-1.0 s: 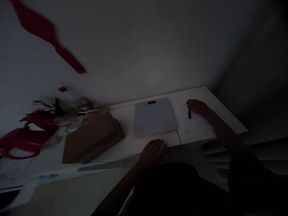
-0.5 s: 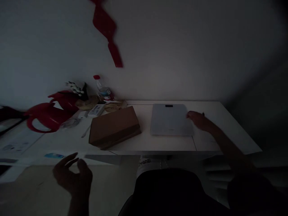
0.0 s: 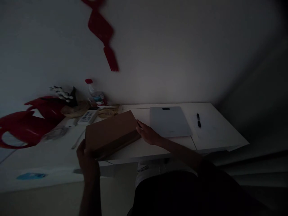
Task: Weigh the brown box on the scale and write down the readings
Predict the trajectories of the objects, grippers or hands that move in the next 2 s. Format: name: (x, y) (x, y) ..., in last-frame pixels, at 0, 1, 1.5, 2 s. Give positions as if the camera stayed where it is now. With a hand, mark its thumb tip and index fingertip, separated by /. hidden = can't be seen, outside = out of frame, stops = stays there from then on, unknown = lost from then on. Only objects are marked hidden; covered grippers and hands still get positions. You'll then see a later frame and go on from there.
brown cardboard box: (112, 134) (153, 114) (170, 115) (169, 115)
right hand: (135, 127)/(135, 119) (177, 113)/(173, 108) (192, 116)/(187, 112) (193, 116)/(187, 113)

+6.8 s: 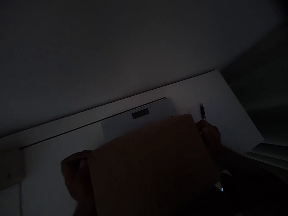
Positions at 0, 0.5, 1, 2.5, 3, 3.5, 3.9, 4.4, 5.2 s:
black pen: (203, 114) (203, 114) (203, 114) (203, 114) (203, 114) (203, 114) (197, 119) (222, 102) (227, 101)

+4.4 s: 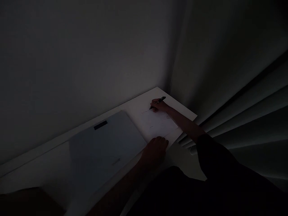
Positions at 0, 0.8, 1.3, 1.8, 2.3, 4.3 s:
black pen: (158, 103) (159, 101) (158, 100) (156, 110) (155, 114) (144, 130)
right hand: (148, 102)/(152, 105) (149, 105)/(154, 108) (150, 105)/(154, 108) (150, 107)/(149, 106) (154, 110)/(149, 109) outside

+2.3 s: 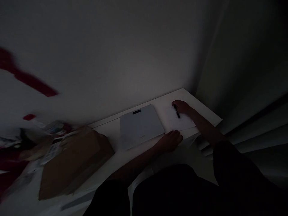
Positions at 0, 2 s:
brown cardboard box: (74, 163) (68, 166)
black pen: (176, 111) (163, 116)
left hand: (178, 142)/(180, 138) (44, 190)/(49, 179)
right hand: (177, 108)/(172, 106) (94, 146)/(93, 140)

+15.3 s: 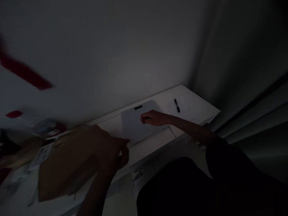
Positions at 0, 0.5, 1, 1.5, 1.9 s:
black pen: (177, 106) (178, 104) (184, 91) (183, 93) (183, 93)
left hand: (135, 141)/(138, 137) (181, 129)/(186, 127) stops
right hand: (143, 121)/(144, 126) (179, 104)/(175, 103) (175, 92)/(177, 96) (175, 96)/(178, 99) (175, 97)/(179, 99)

